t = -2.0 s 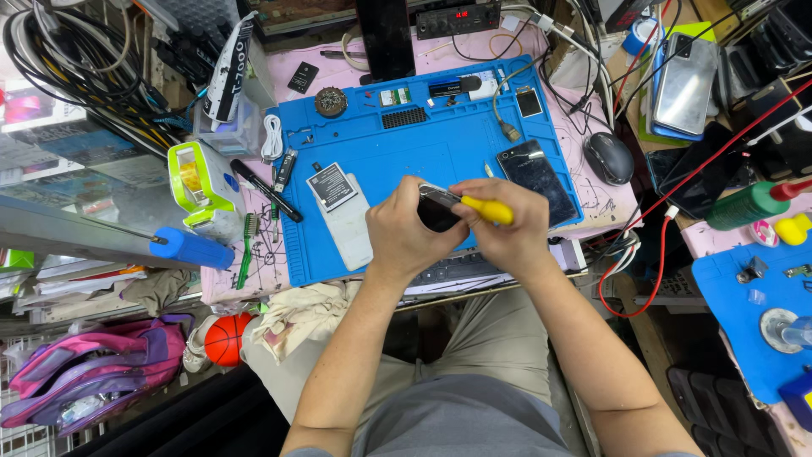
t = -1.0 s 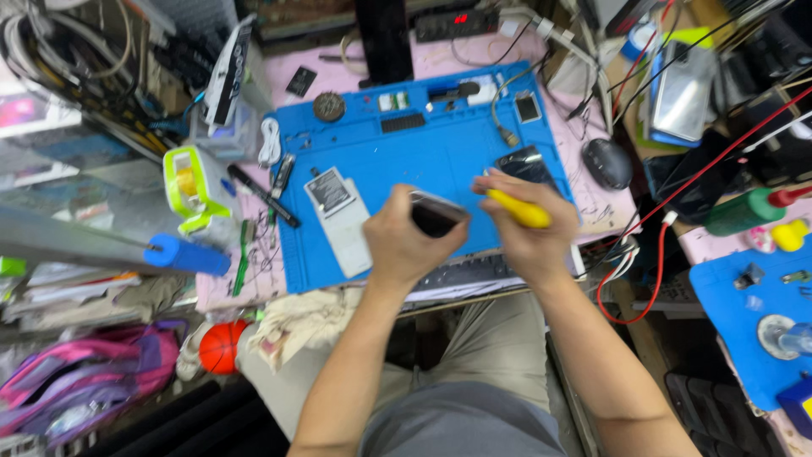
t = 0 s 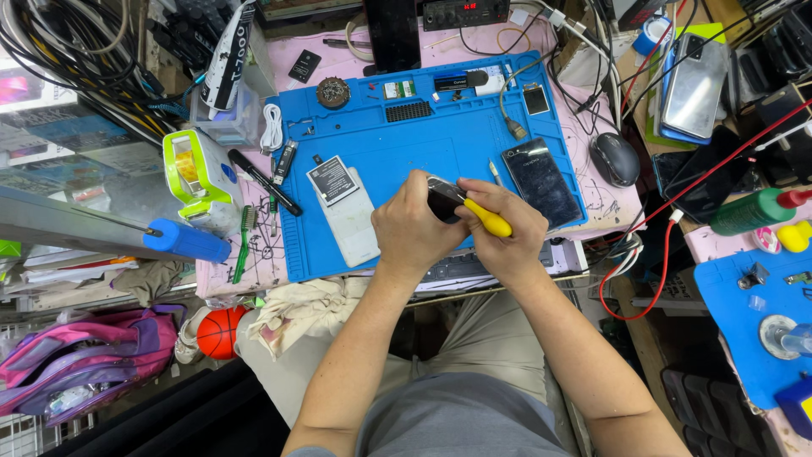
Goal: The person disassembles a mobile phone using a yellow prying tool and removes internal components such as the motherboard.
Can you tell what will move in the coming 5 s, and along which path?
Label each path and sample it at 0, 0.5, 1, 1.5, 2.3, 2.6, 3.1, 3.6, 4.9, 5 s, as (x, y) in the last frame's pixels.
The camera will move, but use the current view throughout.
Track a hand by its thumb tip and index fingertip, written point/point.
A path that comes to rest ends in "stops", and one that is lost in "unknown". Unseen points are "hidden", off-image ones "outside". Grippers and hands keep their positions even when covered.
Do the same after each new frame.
smartphone (screen and motherboard assembly): (444, 199) (440, 200) (440, 204) (445, 206) (452, 215) (450, 211) (444, 213) (440, 216) (458, 218) (459, 217)
yellow prying tool: (487, 218) (479, 218) (487, 203) (487, 212) (497, 212) (492, 218) (484, 228) (477, 237) (496, 188) (497, 187)
left hand: (473, 202)/(433, 194) (462, 196)/(430, 196) (465, 206)/(426, 199) (462, 213)/(434, 197) (469, 229)/(439, 208) (472, 216)/(439, 197) (468, 214)/(439, 201) (471, 216)/(437, 204) (467, 227)/(444, 204) (467, 229)/(445, 204)
right hand: (458, 205)/(472, 194) (450, 202)/(466, 192) (455, 195)/(466, 189) (455, 203)/(472, 194) (461, 212)/(473, 199) (458, 209)/(476, 201) (450, 213)/(469, 205) (447, 221)/(462, 208) (463, 195)/(476, 193) (464, 192)/(476, 191)

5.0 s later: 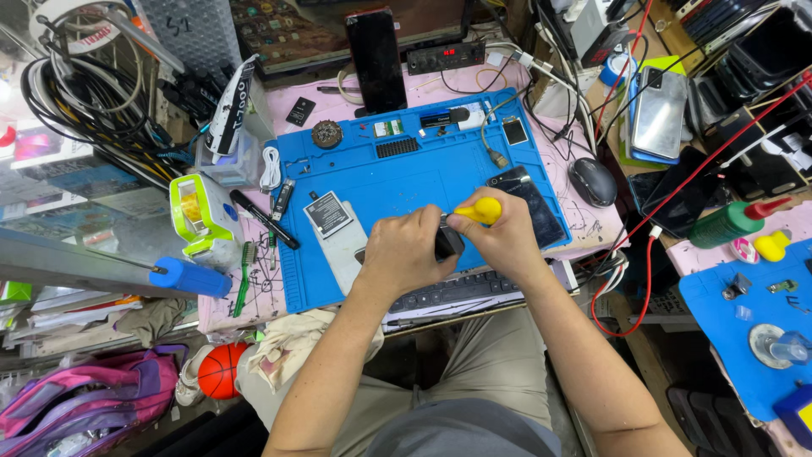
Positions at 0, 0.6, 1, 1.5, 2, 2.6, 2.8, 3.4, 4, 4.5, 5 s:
smartphone (screen and motherboard assembly): (447, 241) (436, 213) (384, 237) (378, 248) (377, 262) (383, 256) (391, 252) (379, 244) (373, 241) (378, 239) (381, 239)
yellow prying tool: (480, 212) (526, 215) (479, 243) (470, 257) (469, 278) (463, 255) (465, 248) (465, 267) (460, 262) (455, 259) (463, 251)
left hand: (455, 252)/(433, 230) (414, 244)/(369, 233) (384, 221)/(399, 208) (372, 235)/(393, 223) (370, 259)/(391, 244) (405, 244)/(418, 236) (411, 242)/(426, 238) (387, 230)/(406, 225) (384, 230)/(403, 228) (382, 226)/(398, 222) (390, 225)/(403, 225)
right hand: (450, 218)/(460, 216) (504, 203)/(507, 203) (456, 233)/(461, 228) (440, 243)/(448, 235) (433, 257)/(442, 247) (442, 250)/(452, 242) (450, 257)/(456, 252) (435, 253)/(442, 243) (435, 259)/(438, 243) (438, 253)/(443, 240) (441, 246)/(444, 239)

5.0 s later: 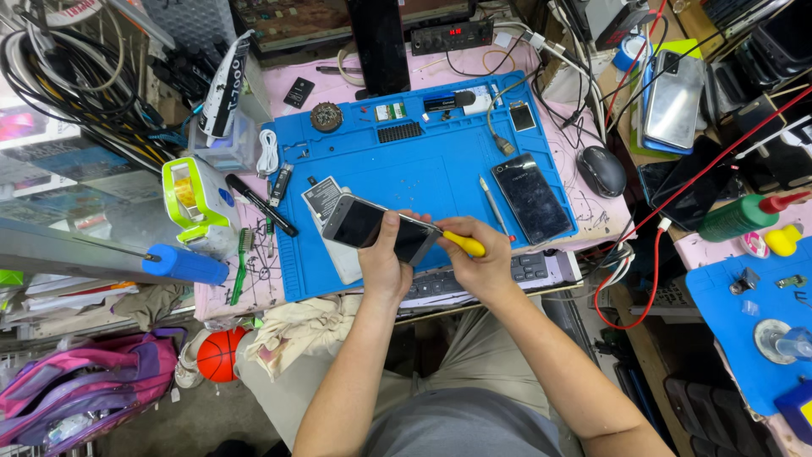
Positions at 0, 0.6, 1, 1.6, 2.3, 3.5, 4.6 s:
smartphone (screen and motherboard assembly): (381, 230) (392, 224) (394, 209) (393, 207) (405, 208) stops
yellow prying tool: (464, 242) (471, 238) (474, 242) (469, 244) (456, 228) (458, 230) (449, 204)
left hand: (391, 215)/(403, 215) (399, 215)/(376, 201) (444, 229)/(348, 193) (433, 234)/(346, 188) (448, 223)/(356, 191) (439, 227)/(352, 182) (451, 233)/(362, 195)
right hand: (442, 237)/(446, 231) (449, 236)/(457, 227) (451, 242)/(456, 230) (449, 250)/(451, 236) (435, 217)/(442, 204) (436, 221)/(441, 212) (426, 193)/(431, 183)

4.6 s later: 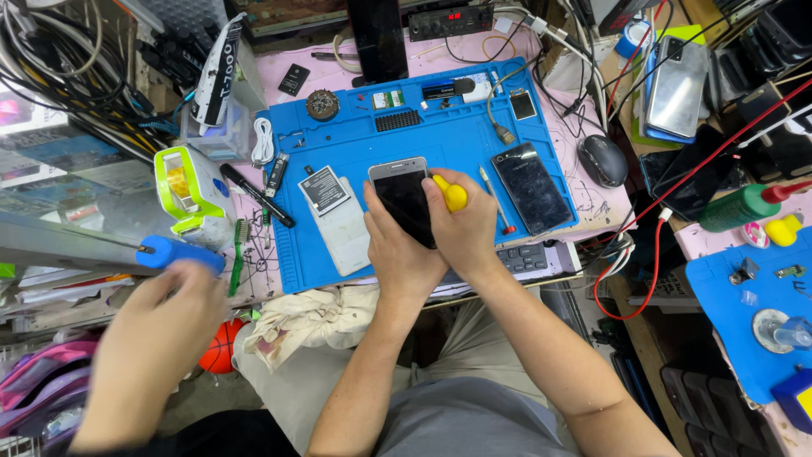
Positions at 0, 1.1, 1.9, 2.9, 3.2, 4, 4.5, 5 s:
smartphone (screen and motherboard assembly): (405, 201) (407, 209) (414, 212) (419, 219) (424, 214) (420, 213) (412, 200) (425, 204)
yellow prying tool: (450, 194) (467, 198) (487, 195) (485, 175) (487, 178) (481, 189) (502, 164) (470, 184)
left hand: (453, 225)/(361, 186) (425, 254)/(369, 181) (426, 255)/(373, 181) (426, 261)/(385, 183) (426, 259)/(395, 174) (418, 259)/(393, 173) (422, 245)/(378, 168) (429, 249)/(391, 168)
right hand: (428, 183)/(433, 173) (451, 203)/(451, 189) (456, 191)/(466, 192) (456, 189)/(466, 188) (460, 183)/(468, 187) (452, 196)/(457, 188) (477, 160)/(481, 167) (472, 181)/(483, 171)

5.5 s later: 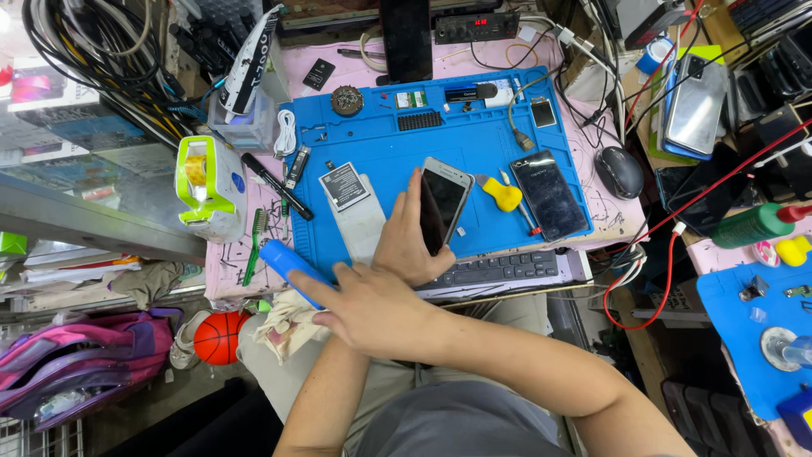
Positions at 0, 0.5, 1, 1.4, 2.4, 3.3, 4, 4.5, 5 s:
smartphone (screen and motherboard assembly): (443, 203) (452, 196) (443, 210) (443, 206) (464, 239) (439, 232) (446, 238) (442, 233) (444, 229)
blue rotary tool with metal rod: (294, 270) (293, 221) (355, 39) (346, 33) (361, 44) stops
left hand: (447, 249)/(410, 167) (462, 253)/(416, 169) (448, 254)/(415, 169) (446, 253)/(416, 167) (450, 274)/(460, 201) (395, 246)/(449, 217) (401, 249)/(457, 226) (400, 245)/(450, 216) (407, 244)/(449, 218)
right hand: (312, 326)/(293, 274) (316, 239)/(298, 223) outside/(356, 26) outside/(352, 28) (463, 233)/(475, 167) (516, 218)/(524, 190) (507, 235)/(508, 212) (519, 229)/(521, 211) (451, 295)/(446, 263)

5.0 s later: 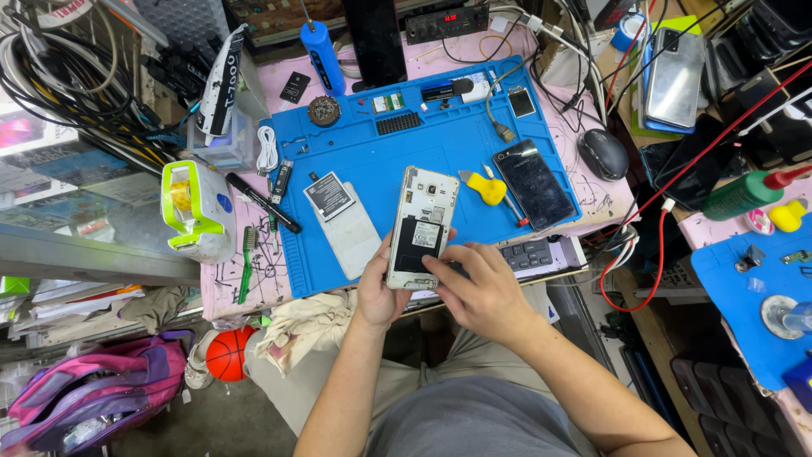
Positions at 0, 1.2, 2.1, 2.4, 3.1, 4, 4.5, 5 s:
smartphone (screen and motherboard assembly): (422, 228) (456, 204) (431, 215) (419, 233) (368, 219) (446, 183) (470, 180) (458, 192)
silver phone midframe: (422, 228) (457, 204) (473, 190) (483, 190) (488, 123) (426, 117) stops
left hand: (386, 247)/(426, 217) (463, 244)/(451, 202) (416, 239)/(414, 204) (409, 268)/(401, 213) (369, 251)/(336, 200) (444, 253)/(403, 193) (444, 235)/(442, 227) (352, 195)/(351, 191)
right hand: (436, 293)/(426, 263) (456, 210)/(457, 218) (487, 193)/(495, 203) (508, 186)/(503, 195) (538, 118)/(523, 123) (464, 200)/(461, 176) (492, 192)/(505, 152) (486, 196)/(471, 180)

